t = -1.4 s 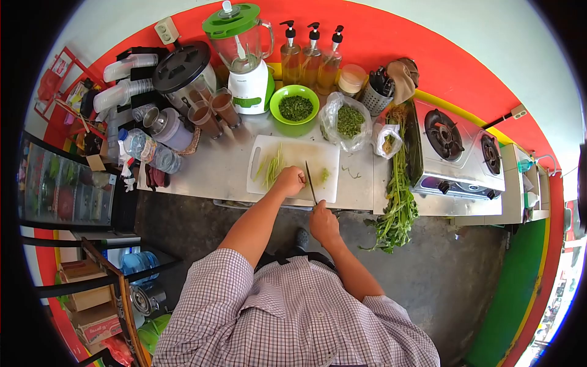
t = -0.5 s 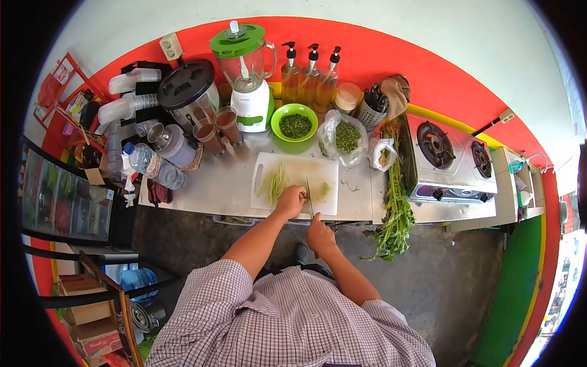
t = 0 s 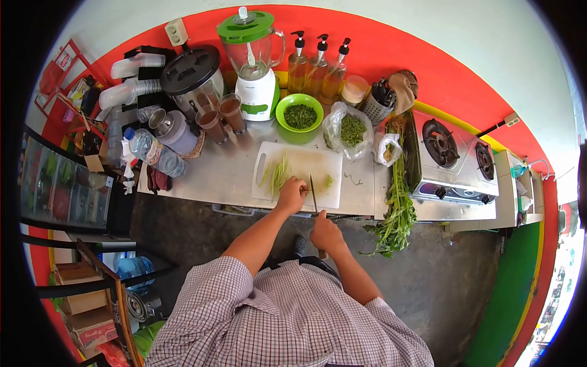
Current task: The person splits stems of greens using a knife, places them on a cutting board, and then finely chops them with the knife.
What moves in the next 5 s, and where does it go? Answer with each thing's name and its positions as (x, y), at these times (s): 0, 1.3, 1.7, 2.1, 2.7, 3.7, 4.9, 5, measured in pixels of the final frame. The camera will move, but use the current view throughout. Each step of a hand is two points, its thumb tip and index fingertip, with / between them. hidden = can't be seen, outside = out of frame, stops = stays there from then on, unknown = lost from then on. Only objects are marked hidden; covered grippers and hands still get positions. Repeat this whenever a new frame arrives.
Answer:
left hand: (306, 193)/(305, 190) (305, 192)/(307, 189) (306, 193)/(307, 190) (305, 194)/(307, 192) (304, 194)/(305, 192) (304, 194)/(303, 191) (286, 191)/(285, 187) (279, 189)/(278, 185)
right hand: (314, 231)/(324, 216) (315, 223)/(323, 214) (313, 226)/(322, 214) (309, 227)/(318, 215) (309, 223)/(318, 210) (312, 227)/(319, 210) (325, 219)/(336, 215) (329, 222)/(338, 217)

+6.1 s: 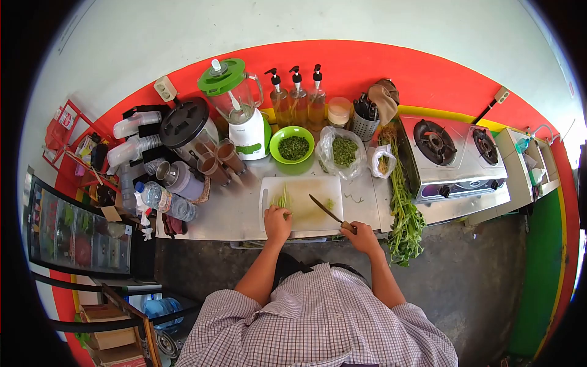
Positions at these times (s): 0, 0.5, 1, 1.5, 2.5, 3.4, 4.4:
kitchen knife with wooden handle: (333, 216) (323, 213) (325, 218) (324, 219) (322, 217) stops
thin green stem: (288, 214) (315, 218) stops
left hand: (288, 217)/(288, 214) (316, 219)/(314, 217) (313, 222)/(313, 219) stops
right hand: (344, 229)/(349, 230) (330, 232)/(338, 229) (330, 241)/(341, 237) (328, 241)/(340, 237) (327, 242)/(339, 237) (323, 244)/(335, 236) (327, 249)/(334, 238)

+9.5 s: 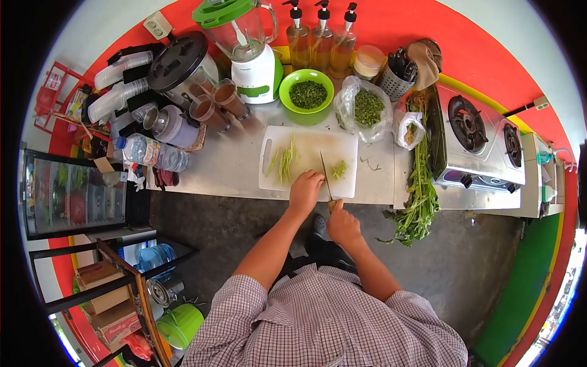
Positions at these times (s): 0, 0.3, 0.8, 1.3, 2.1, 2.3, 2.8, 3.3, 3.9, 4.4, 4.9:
kitchen knife with wooden handle: (327, 182) (328, 183) (327, 185) (326, 182) (323, 182) (322, 183) (322, 183) (321, 185) (319, 187) (325, 189) (343, 183)
left hand: (321, 183)/(322, 180) (318, 185)/(322, 182) (319, 181)/(322, 180) (319, 181)/(321, 180) (318, 187)/(318, 183) (316, 184)/(316, 181) (317, 185)/(315, 184) (314, 184)/(314, 181) (314, 184)/(314, 181) (307, 185)/(307, 183) (300, 179)/(300, 172)
right hand: (330, 221)/(343, 203) (329, 225)/(342, 209) (327, 228)/(340, 211) (328, 226)/(341, 208) (323, 227)/(338, 209) (326, 225)/(338, 211) (326, 225)/(337, 211) (321, 229)/(335, 211) (321, 228)/(332, 215) (327, 226)/(339, 212) (344, 218)/(354, 208)

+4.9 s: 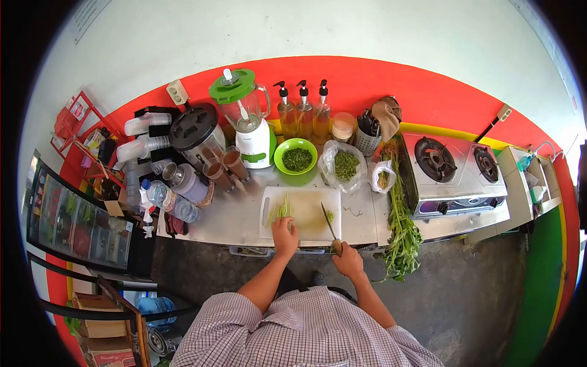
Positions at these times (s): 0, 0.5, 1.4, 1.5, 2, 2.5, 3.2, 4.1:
kitchen knife with wooden handle: (330, 228) (334, 218) (320, 230) stops
bunch of split green stems: (283, 208) (285, 206) (297, 222) (296, 223) (306, 226) stops
left hand: (294, 227)/(293, 221) (289, 209)/(285, 203) (293, 226)/(295, 218) (288, 225)/(290, 216) (305, 230)/(306, 225) (301, 231)/(300, 227) (309, 229)/(309, 225) (294, 229)/(298, 223)
right hand: (334, 257)/(342, 248) (336, 246)/(343, 240) (326, 258)/(333, 249) (327, 260)/(334, 251) (323, 258)/(334, 255) stops

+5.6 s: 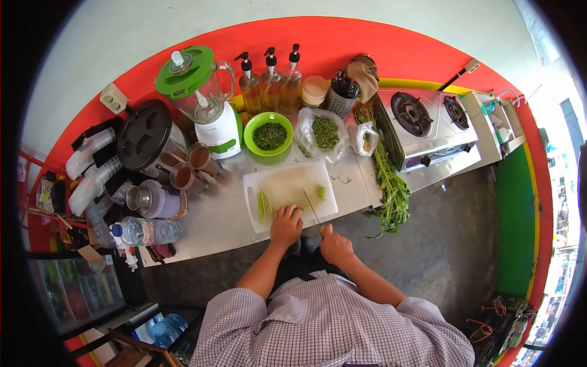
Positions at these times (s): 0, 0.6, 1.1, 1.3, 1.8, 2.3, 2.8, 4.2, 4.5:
right hand: (323, 242)/(330, 234) (319, 236)/(327, 225) (317, 241)/(325, 226) (318, 240)/(325, 224) (319, 236)/(324, 224) (317, 240)/(322, 228) (318, 238)/(324, 222) (317, 240)/(321, 226) (318, 241)/(322, 228)

